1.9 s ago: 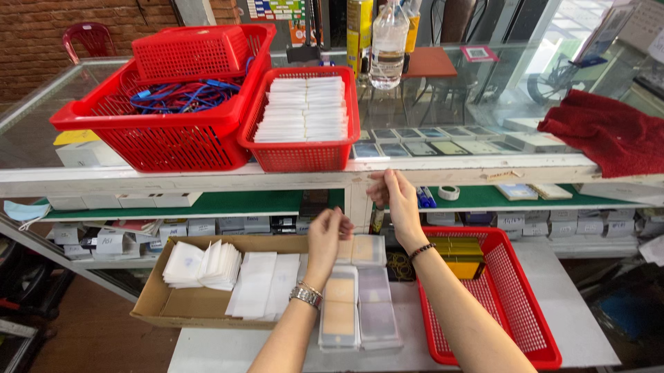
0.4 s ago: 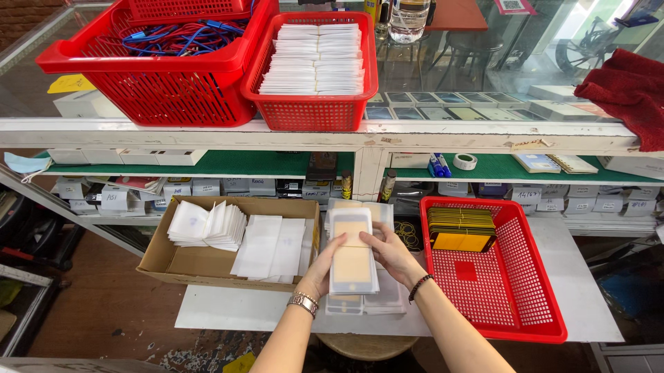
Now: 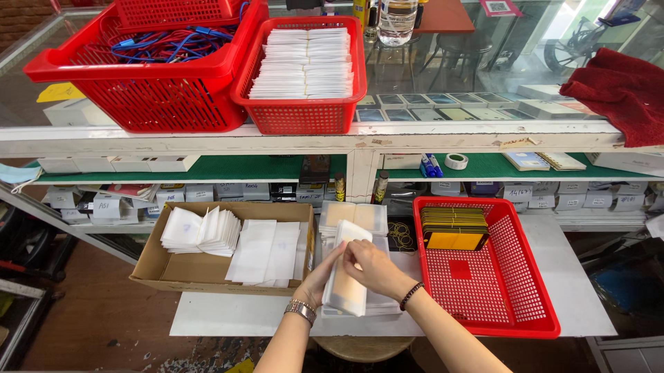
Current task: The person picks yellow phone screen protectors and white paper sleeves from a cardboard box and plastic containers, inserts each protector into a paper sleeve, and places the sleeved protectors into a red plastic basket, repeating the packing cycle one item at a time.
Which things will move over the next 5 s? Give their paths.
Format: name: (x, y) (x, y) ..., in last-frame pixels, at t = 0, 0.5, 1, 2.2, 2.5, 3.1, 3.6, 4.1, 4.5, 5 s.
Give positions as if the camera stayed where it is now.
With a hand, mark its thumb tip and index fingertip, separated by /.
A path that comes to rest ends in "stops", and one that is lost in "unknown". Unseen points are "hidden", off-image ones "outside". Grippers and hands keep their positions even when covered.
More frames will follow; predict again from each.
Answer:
stack of sleeved screen protectors: (349, 271) (359, 281) (346, 271) (348, 285) stops
thin rubber band: (350, 255) (393, 224) hidden hidden hidden hidden hidden hidden hidden hidden
yellow screen protector: hidden hidden (350, 270) (349, 245) (360, 243) (454, 226) (455, 266) stops
white paper sleeve: hidden hidden (350, 270) (346, 240) (359, 253) (375, 279) (338, 254) (261, 251) (271, 254) (271, 254)
yellow screen protector: hidden hidden hidden hidden hidden hidden hidden (350, 275) (352, 275) (356, 247)
white paper sleeve: hidden hidden hidden hidden hidden hidden hidden (350, 274) (352, 275) (356, 245)
left hand: (342, 243)/(359, 252) (360, 273)/(373, 273) (343, 260)/(350, 262) (342, 215)/(345, 215) (362, 236)/(364, 240) (387, 260)/(386, 262) (338, 240)/(332, 227) (287, 244)/(253, 213) (334, 227)/(317, 213) (347, 226)/(332, 217)
right hand: (344, 265)/(350, 262) (385, 216)/(384, 219) (382, 231)/(392, 223) (355, 261)/(349, 255) (373, 252)/(373, 240) (479, 222)/(486, 215) (468, 255)/(504, 261) (355, 263)/(373, 253) (363, 250)/(372, 247) (367, 244)/(366, 239)

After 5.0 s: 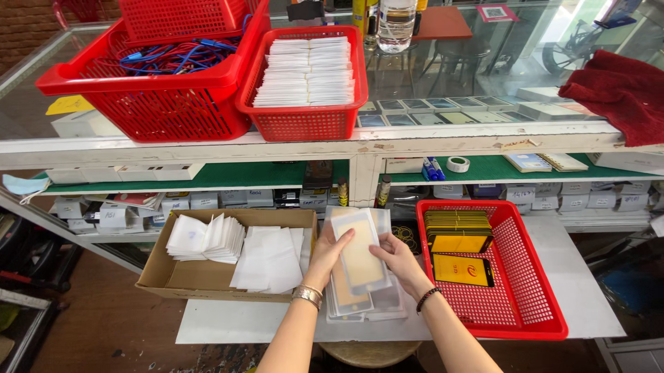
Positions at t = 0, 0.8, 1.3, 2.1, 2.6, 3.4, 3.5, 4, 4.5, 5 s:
yellow screen protector: (360, 252) (396, 249) (484, 241) (462, 268) (462, 268) (462, 268) (462, 268) (462, 268) (462, 268) hidden
white paper sleeve: (360, 250) (392, 258) (374, 265) (277, 266) (277, 266) (277, 266) (277, 266) (277, 266) (277, 266) hidden
yellow screen protector: hidden hidden hidden (350, 276) (358, 250) (361, 220) (364, 219) (386, 252) (467, 222) (458, 268)
white paper sleeve: hidden hidden hidden (348, 278) (356, 248) (354, 217) (360, 222) (377, 258) (377, 265) (302, 249)
left hand: (351, 231)/(336, 222) (396, 251)/(393, 256) (380, 255)/(374, 255) (327, 230)/(310, 209) (346, 223)/(343, 218) (350, 196)/(353, 196) (356, 204)/(358, 205) (391, 245)/(390, 247) (391, 249)/(387, 254) (304, 233)/(295, 222)
right hand: (371, 248)/(370, 244) (413, 231)/(412, 234) (518, 241)/(519, 243) (345, 270)/(367, 252) (363, 247)/(360, 243) (368, 247)/(364, 242) (369, 249)/(365, 242) (400, 217)/(398, 219) (491, 216)/(497, 210) (467, 255)/(503, 257)

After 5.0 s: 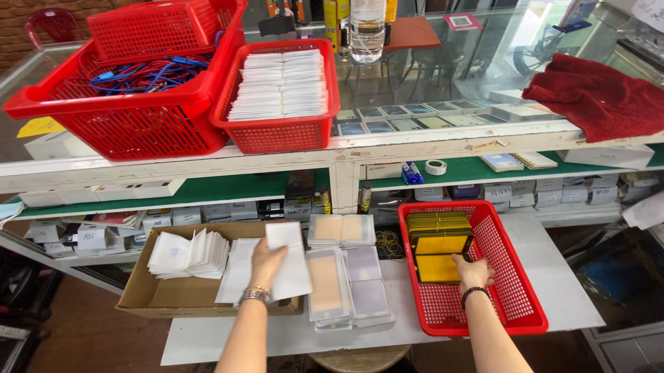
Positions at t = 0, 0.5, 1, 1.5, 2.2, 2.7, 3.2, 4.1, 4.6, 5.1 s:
white paper sleeve: (288, 260) (262, 271) (262, 271) (262, 271) (262, 271) (262, 271) hidden hidden hidden hidden
yellow screen protector: (326, 283) (326, 283) (337, 288) (359, 279) (344, 252) (382, 226) (450, 266) (438, 270) stops
white paper sleeve: (326, 283) (326, 283) (338, 288) (360, 278) (345, 259) (352, 284) (270, 270) (264, 271) stops
yellow screen protector: hidden hidden hidden hidden hidden hidden (334, 288) (338, 286) (342, 249) (397, 225)
white paper sleeve: hidden hidden hidden hidden hidden hidden (334, 288) (338, 284) (344, 258) (357, 286)
left hand: (291, 243)/(281, 233) (310, 234)/(304, 222) (334, 247)/(319, 234) (339, 240)/(312, 226) (349, 237)/(350, 241) (371, 261)/(371, 263) (270, 245)/(247, 245) (332, 256)/(318, 245) (341, 235)/(345, 237) (372, 263)/(371, 266)
right hand: (452, 256)/(487, 255) (323, 282)/(346, 240) (330, 275)/(353, 256) (358, 269)/(356, 259) (362, 239)/(363, 240) (410, 200)/(407, 199) (472, 264)/(487, 256) (341, 274)/(347, 265) (350, 263)/(345, 255) (421, 202)/(416, 203)

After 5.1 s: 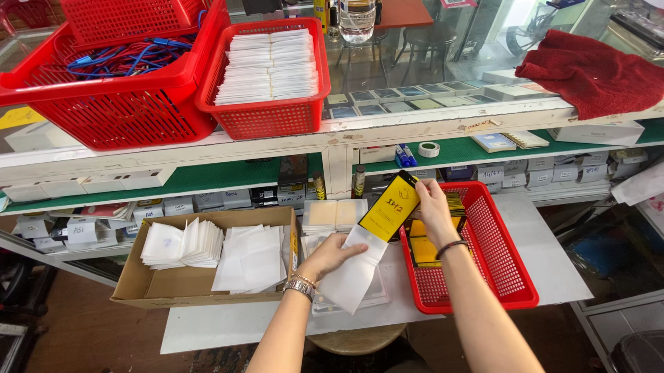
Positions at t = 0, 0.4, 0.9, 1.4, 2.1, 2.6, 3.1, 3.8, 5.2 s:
yellow screen protector: (391, 208) (447, 243) (439, 252) (445, 250) (445, 250) hidden hidden hidden hidden
white paper sleeve: (353, 269) (292, 241) (257, 258) (257, 258) (257, 258) hidden hidden hidden hidden
yellow screen protector: hidden (326, 269) (329, 269) (334, 256) (356, 248) (445, 247) (440, 250) (440, 250) hidden
white paper sleeve: hidden (326, 269) (329, 269) (334, 256) (353, 255) (284, 246) (261, 257) (261, 257) hidden
yellow screen protector: hidden hidden hidden hidden hidden (328, 272) (328, 272) (344, 237) (447, 241)
white paper sleeve: hidden hidden hidden hidden hidden (328, 272) (328, 272) (343, 236) (296, 234)
left hand: (368, 246)/(366, 249) (288, 213)/(273, 218) (326, 244)/(316, 235) (341, 239)/(330, 233) (358, 241)/(359, 243) (280, 227)/(266, 217) (301, 228)/(295, 217) (338, 220)/(341, 215) (303, 222)/(292, 228)
right hand: (415, 185)/(409, 187) (482, 235)/(482, 231) (451, 214)/(470, 208) (352, 244)/(360, 232) (367, 215)/(363, 213) (472, 234)/(477, 230) (352, 246)/(361, 234) (354, 245)/(350, 236) (472, 228)/(478, 220)

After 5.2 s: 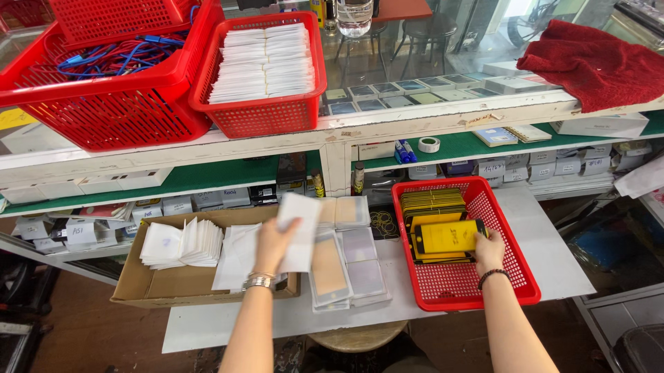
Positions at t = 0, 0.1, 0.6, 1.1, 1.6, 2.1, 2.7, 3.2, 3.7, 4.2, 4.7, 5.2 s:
yellow screen protector: (448, 237) (445, 245) (437, 246) (437, 246) (437, 246) (437, 246) hidden hidden hidden hidden hidden hidden
white paper sleeve: (296, 232) (269, 242) (254, 255) (254, 255) (254, 255) (254, 255) hidden hidden hidden hidden hidden hidden
yellow screen protector: (327, 266) (327, 266) (333, 269) (353, 248) (348, 228) (396, 215) (441, 244) (444, 246) (444, 246) (444, 246) hidden hidden
white paper sleeve: (327, 266) (327, 266) (333, 269) (353, 247) (348, 232) (372, 250) (263, 257) (262, 258) (262, 258) (262, 258) hidden hidden
yellow screen protector: hidden hidden hidden hidden hidden hidden (339, 267) (344, 265) (340, 231) (367, 238) (442, 241) (441, 245)
white paper sleeve: hidden hidden hidden hidden hidden hidden (339, 267) (344, 265) (338, 228) (357, 254) (260, 229) (255, 264)
left hand: (303, 220)/(292, 226) (274, 228)/(255, 233) (324, 241)/(320, 239) (335, 234)/(315, 225) (348, 216)/(353, 217) (381, 241)/(375, 234) (269, 246)/(228, 229) (328, 246)/(315, 240) (332, 205)/(339, 205) (368, 238)/(365, 241) (258, 231)/(254, 241) (326, 245)/(320, 240)
right hand: (473, 223)/(479, 216) (464, 231)/(474, 222) (332, 257)/(345, 241) (354, 239)/(356, 231) (358, 232)/(356, 225) (416, 182)/(411, 182) (449, 240)/(481, 225) (341, 256)/(348, 248) (347, 253)/(343, 251) (376, 206)/(372, 206) (461, 224)/(473, 223) (380, 216)/(375, 213)

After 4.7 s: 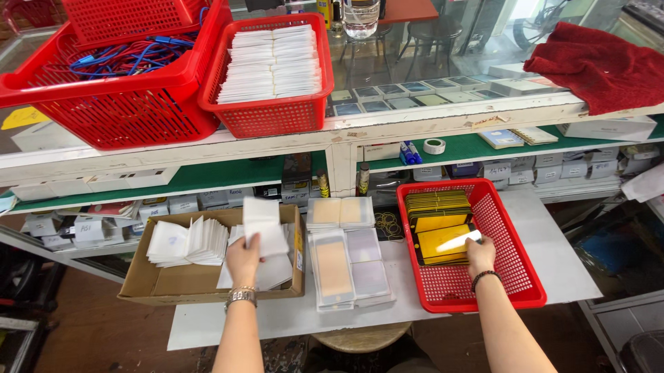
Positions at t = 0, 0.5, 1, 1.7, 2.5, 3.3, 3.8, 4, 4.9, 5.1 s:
white paper sleeve: (265, 228) (259, 263) (259, 263) (259, 263) (259, 263) hidden hidden hidden hidden hidden
yellow screen protector: (333, 267) (335, 268) (361, 253) (345, 229) (434, 203) (441, 252) stops
white paper sleeve: (333, 267) (335, 268) (361, 251) (345, 225) (345, 244) (262, 255) stops
yellow screen protector: hidden hidden hidden hidden hidden (342, 269) (342, 251) (340, 232) (375, 223) (399, 205)
white paper sleeve: hidden hidden hidden hidden hidden (342, 269) (341, 248) (338, 228) (354, 269) (347, 261)
left hand: (262, 230)/(258, 241) (329, 245)/(323, 240) (342, 234)/(317, 226) (345, 208)/(347, 205) (349, 247)/(347, 246) (331, 250)/(317, 242) (338, 223)/(336, 220) (334, 206)/(337, 208) (367, 250)/(366, 256) (357, 245)/(354, 252)
right hand: (466, 226)/(477, 225) (384, 217)/(379, 213) (355, 246)/(355, 234) (355, 246)/(349, 242) (467, 182)/(460, 181) (362, 240)/(360, 240) (349, 238)/(346, 233) (346, 255)/(343, 254) (386, 193)/(385, 194) (424, 190)/(424, 182)

